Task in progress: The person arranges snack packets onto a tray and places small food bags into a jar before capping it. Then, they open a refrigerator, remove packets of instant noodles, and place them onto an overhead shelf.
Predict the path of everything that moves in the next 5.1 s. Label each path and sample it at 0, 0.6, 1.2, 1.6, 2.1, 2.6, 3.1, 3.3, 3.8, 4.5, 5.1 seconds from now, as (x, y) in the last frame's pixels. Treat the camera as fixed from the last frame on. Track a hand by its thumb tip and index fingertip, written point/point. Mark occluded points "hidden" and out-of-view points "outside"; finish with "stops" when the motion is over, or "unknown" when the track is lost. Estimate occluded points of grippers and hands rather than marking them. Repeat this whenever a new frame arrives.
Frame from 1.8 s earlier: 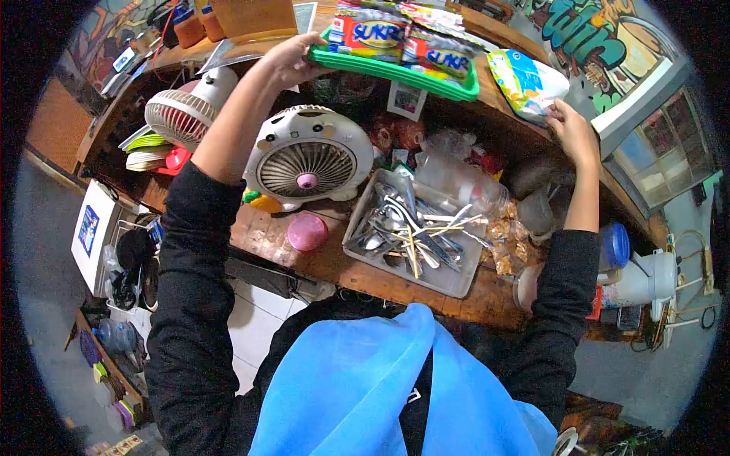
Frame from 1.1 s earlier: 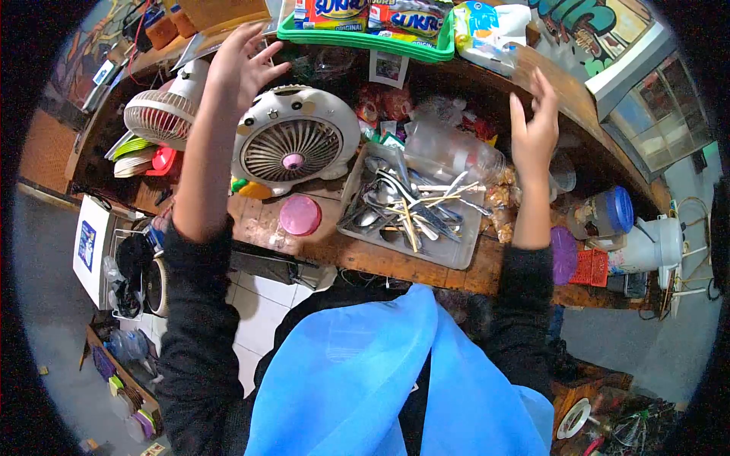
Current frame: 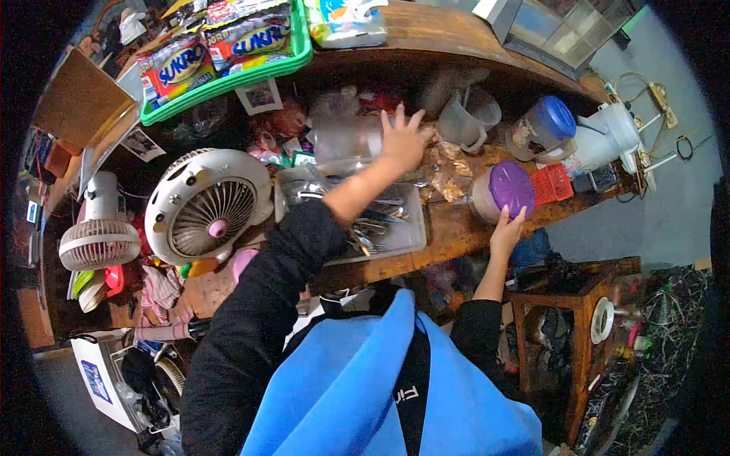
clear plastic jar: (359, 141) (417, 143) (448, 150) (476, 171) (484, 234) (472, 221) (440, 217) (433, 217) (490, 224) stops
container with purple lid: (504, 192) (521, 183) (531, 184) stops
small clear bag of nuts: hidden hidden hidden hidden hidden hidden hidden (387, 125) (507, 208) (455, 232) (455, 232)
small clear bag of nuts: hidden hidden hidden hidden (497, 175) (497, 175) (497, 175) (497, 175) (497, 175) (464, 165) (474, 190)
left hand: (418, 143)/(429, 127) (419, 120)/(405, 96) (453, 184)/(462, 144) (473, 208)/(500, 161) (488, 266)/(489, 212) (455, 181)/(456, 156) (420, 171)/(409, 170) (415, 157)/(409, 155) (491, 208)/(480, 206) (432, 173)/(438, 162) (434, 164)/(437, 158)
right hand: (505, 206)/(526, 207) (522, 197)/(537, 192) (479, 193)/(490, 171) (507, 184)/(510, 177) (506, 211)/(505, 206) (493, 196)/(492, 193) (446, 191)/(450, 184) (452, 188)/(453, 192) (512, 214)/(521, 201) (460, 181)/(460, 163) (476, 190)/(477, 181)

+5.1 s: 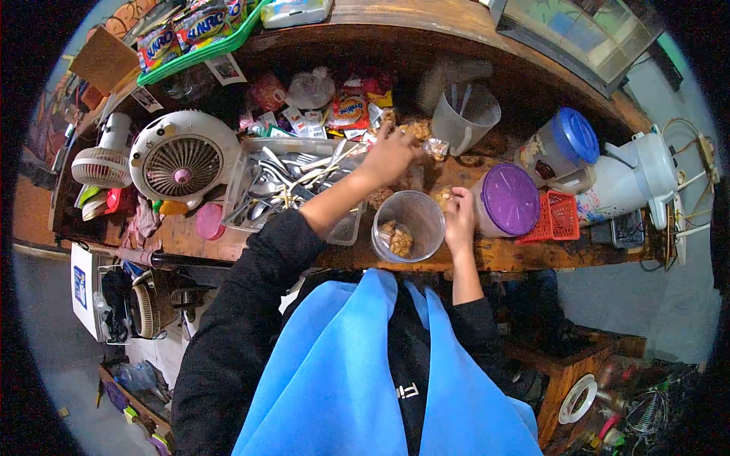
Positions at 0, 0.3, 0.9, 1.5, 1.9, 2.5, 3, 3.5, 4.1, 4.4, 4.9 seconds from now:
small clear bag of nuts: (446, 199) (463, 201) (463, 214) (421, 224) (404, 236) (404, 236) hidden hidden hidden hidden hidden
small clear bag of nuts: hidden (407, 151) (403, 167) (393, 213) hidden hidden hidden hidden hidden hidden hidden
small clear bag of nuts: hidden hidden hidden hidden (377, 159) (384, 162) (406, 201) (401, 236) hidden hidden hidden
small clear bag of nuts: hidden hidden hidden hidden (402, 175) (428, 188) (465, 217) (403, 237) (403, 237) (403, 237) hidden
small clear bag of nuts: hidden hidden hidden (408, 156) (408, 156) (408, 156) (408, 156) (406, 147) (404, 141) (410, 133) (404, 238)
small clear bag of nuts: (436, 148) (436, 148) (436, 148) (436, 148) (436, 148) (436, 148) (436, 148) (436, 148) (441, 160) (446, 182) (435, 238)
left hand: (405, 160)/(412, 155) (408, 153)/(410, 142) (414, 155)/(416, 147) (401, 197)/(404, 190) (383, 184)/(386, 175) (389, 194)/(388, 184) (411, 223)/(416, 182) (412, 184)/(415, 165) (405, 165)/(408, 150) (421, 143)/(412, 127) (414, 243)/(415, 210)
right hand: (449, 200)/(454, 190) (479, 194)/(470, 187) (481, 208)/(474, 200) (436, 229)/(444, 203) (413, 183)/(412, 168) (421, 202)/(425, 193) (474, 217)/(489, 199) (461, 186)/(460, 179) (433, 176)/(438, 160) (448, 179)/(454, 166) (440, 242)/(446, 218)

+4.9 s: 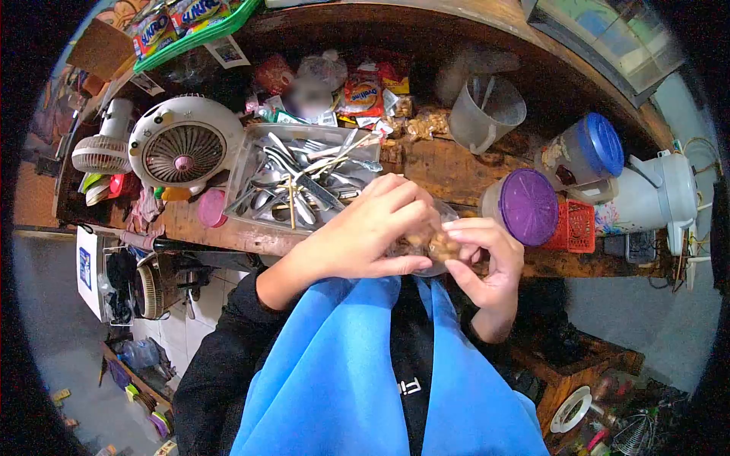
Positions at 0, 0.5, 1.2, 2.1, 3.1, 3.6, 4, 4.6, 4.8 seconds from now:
small clear bag of nuts: (446, 245) (422, 244) (422, 244) hidden hidden hidden hidden hidden hidden
small clear bag of nuts: (419, 128) (424, 119) (437, 128) (407, 237) hidden hidden hidden hidden hidden
small clear bag of nuts: (438, 122) (442, 121) (455, 153) (421, 234) (421, 234) hidden hidden hidden hidden
small clear bag of nuts: hidden hidden hidden hidden (413, 88) (415, 232) (412, 230) hidden hidden
small clear bag of nuts: hidden hidden hidden hidden (484, 176) (450, 238) (423, 235) stops
left hand: (424, 256)/(427, 220) (426, 147)/(429, 130) (430, 127)/(424, 113) (415, 144)/(409, 132) (419, 101)/(403, 79) (428, 237)/(412, 215) (420, 128)/(414, 120) (399, 120)/(401, 110) (399, 119)/(398, 114)
right hand: (452, 258)/(461, 233) (447, 141)/(449, 124) (454, 155)/(460, 142) (475, 168)/(470, 162) (490, 174)/(495, 161) (445, 239)/(462, 231) (447, 159)/(448, 157) (424, 118)/(422, 106) (424, 131)/(431, 122)

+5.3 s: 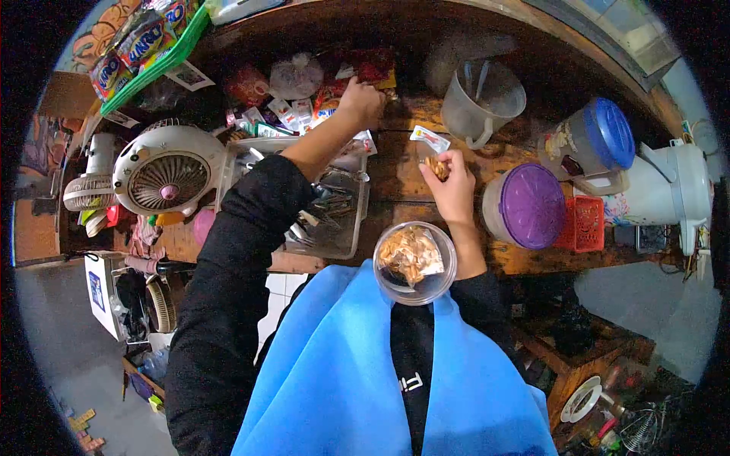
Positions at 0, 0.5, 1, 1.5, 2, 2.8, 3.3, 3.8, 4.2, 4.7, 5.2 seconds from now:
small clear bag of nuts: (438, 168) (455, 188) (453, 181) (446, 261) (428, 255) (418, 253) (418, 253) (418, 253) (418, 253) hidden hidden
small clear bag of nuts: hidden (389, 116) (400, 113) (386, 273) (404, 265) (398, 268) (398, 268) (398, 268) (398, 268) hidden hidden
small clear bag of nuts: hidden hidden hidden (379, 100) (379, 100) (393, 93) (409, 108) (411, 115) (438, 152) (424, 258) (421, 250)
small clear bag of nuts: hidden hidden hidden hidden hidden hidden hidden hidden (359, 91) (411, 270) hidden
left hand: (376, 116)/(372, 108) (377, 142)/(380, 124) (396, 127)/(394, 102) (405, 294)/(387, 254) (407, 273)/(410, 261) (376, 107)/(368, 102) (377, 79)/(379, 70) (370, 96)/(366, 95) (348, 62)/(375, 69) (419, 287)/(418, 259) (403, 268)/(409, 246)
right hand: (426, 166)/(444, 160) (436, 189)/(454, 180) (438, 181)/(437, 167) (434, 290)/(455, 251) (426, 274)/(424, 264) (395, 114)/(389, 99) (403, 121)/(407, 112) (404, 129)/(410, 123) (430, 172)/(439, 154) (425, 297)/(441, 270) (402, 297)/(426, 244)

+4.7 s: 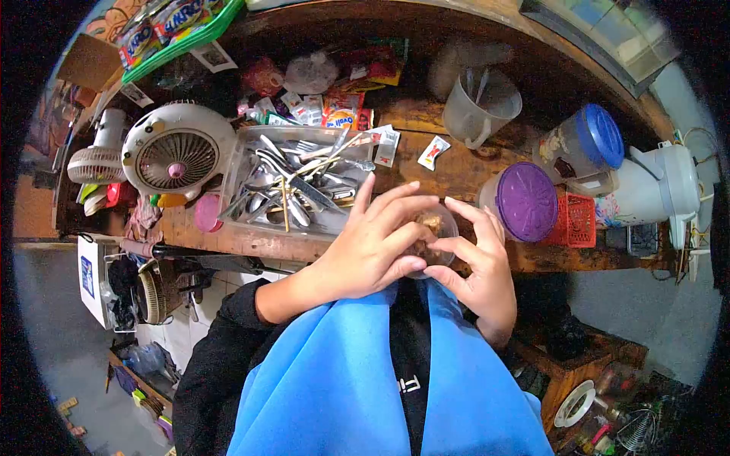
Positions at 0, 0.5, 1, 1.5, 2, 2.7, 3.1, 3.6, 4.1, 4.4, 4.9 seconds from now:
clear plastic jar: (425, 239) (424, 234) (379, 271) (170, 289) (165, 276) (237, 330) (352, 342) (412, 304) (403, 288) (401, 271) (485, 152)
pink jar lid: (208, 212) (208, 212) (208, 212) (208, 212) (175, 240) (230, 343) (376, 356) (444, 307) (426, 291) (428, 265) (507, 121)
left hand: (423, 260)/(423, 233) (408, 243)/(414, 224) (354, 314)/(341, 235) (182, 323)/(151, 269) (170, 305)/(153, 259) (225, 352)/(242, 297) (336, 362)/(369, 302) (407, 341)/(426, 258) (402, 329)/(408, 243) (406, 309)/(395, 221) (470, 191)/(426, 72)
right hand: (429, 270)/(445, 244) (407, 270)/(431, 220) (360, 307)/(391, 231) (162, 276)/(173, 221) (166, 261)/(168, 226) (235, 372)/(202, 331) (354, 378)/(355, 348) (419, 332)/(429, 292) (403, 320)/(410, 265) (397, 289)/(449, 231) (441, 175)/(568, 102)

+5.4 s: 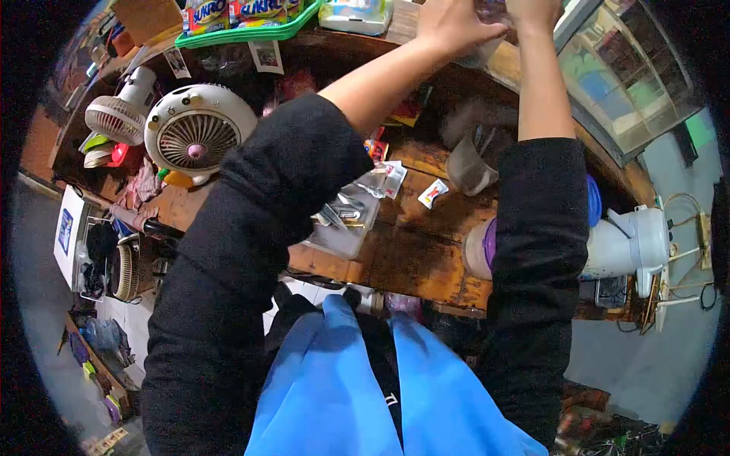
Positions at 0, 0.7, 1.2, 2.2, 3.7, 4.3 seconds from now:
clear plastic jar: (488, 27) outside outside outside hidden hidden
orange cushioned stool: hidden hidden (318, 399) (318, 399) (282, 327) (278, 313)
left hand: (504, 22)/outside (364, 285)/(382, 265) (273, 305)/(290, 300) (271, 353)/(276, 349) (276, 302)/(285, 292) (261, 309)/(271, 302)
right hand: outside (383, 311)/(380, 277) (258, 317)/(279, 305) (268, 419)/(281, 424) (261, 348)/(284, 364) (249, 387)/(273, 397)

